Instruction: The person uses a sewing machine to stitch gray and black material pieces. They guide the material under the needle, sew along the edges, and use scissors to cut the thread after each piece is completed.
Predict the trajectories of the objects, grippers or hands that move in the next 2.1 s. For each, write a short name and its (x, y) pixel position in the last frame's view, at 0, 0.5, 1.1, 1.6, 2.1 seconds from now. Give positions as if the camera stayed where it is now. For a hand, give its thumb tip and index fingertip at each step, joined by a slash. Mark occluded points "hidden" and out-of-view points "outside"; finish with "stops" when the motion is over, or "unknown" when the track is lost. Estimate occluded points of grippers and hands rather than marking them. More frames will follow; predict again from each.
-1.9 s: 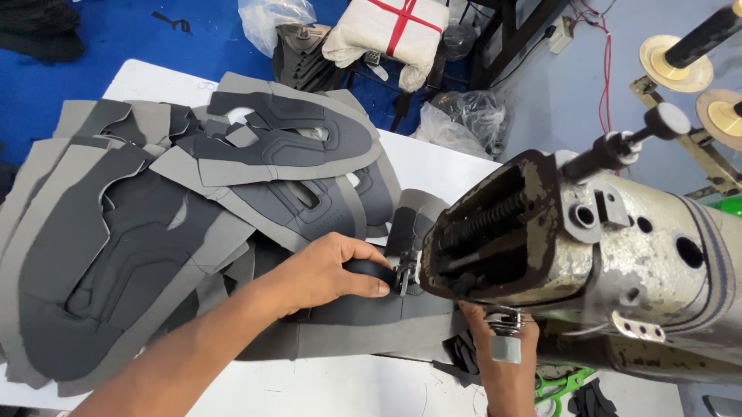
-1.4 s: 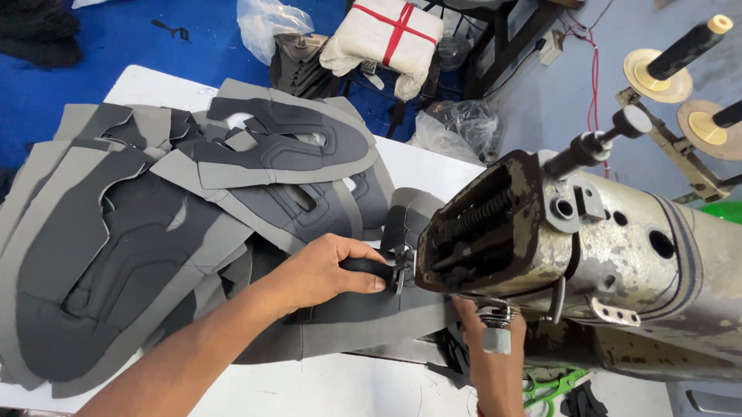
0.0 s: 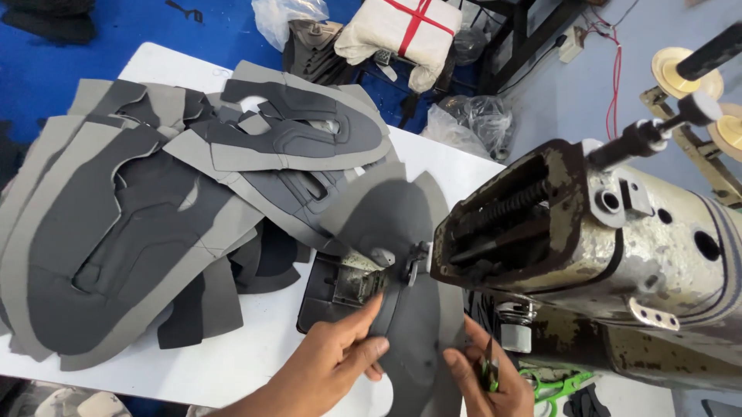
green-handled thread snips: (488, 368) (490, 327) (459, 340) (475, 311) (472, 321)
left hand: (381, 349)/(379, 301) (390, 306)/(388, 259) (396, 271)/(423, 251) (385, 300)/(385, 236) (388, 251)/(420, 213)
right hand: (453, 352)/(469, 323) (460, 320)/(474, 297) (421, 328)/(434, 299) (448, 296)/(439, 300) (444, 301)/(451, 293)

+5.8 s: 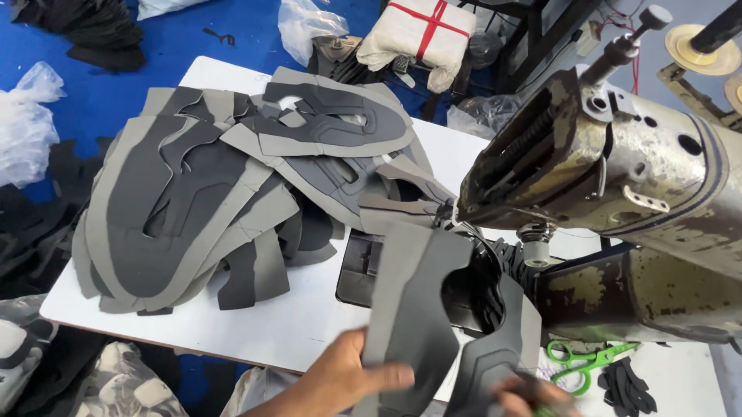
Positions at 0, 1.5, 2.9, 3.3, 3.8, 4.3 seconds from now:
gray and black shoe upper: (446, 342) (418, 329) (430, 318) (432, 320) (429, 320) (462, 322)
green-handled thread snips: hidden (435, 340) (448, 319) (448, 321) (571, 378) hidden
small black trim piece: hidden (389, 309) (402, 302) (402, 303) (397, 298) (421, 302)
left hand: (407, 372)/(410, 349) (374, 367)/(382, 344) (385, 374)/(392, 332) (384, 375)/(390, 335) (381, 354)/(376, 316) (409, 360)/(403, 329)

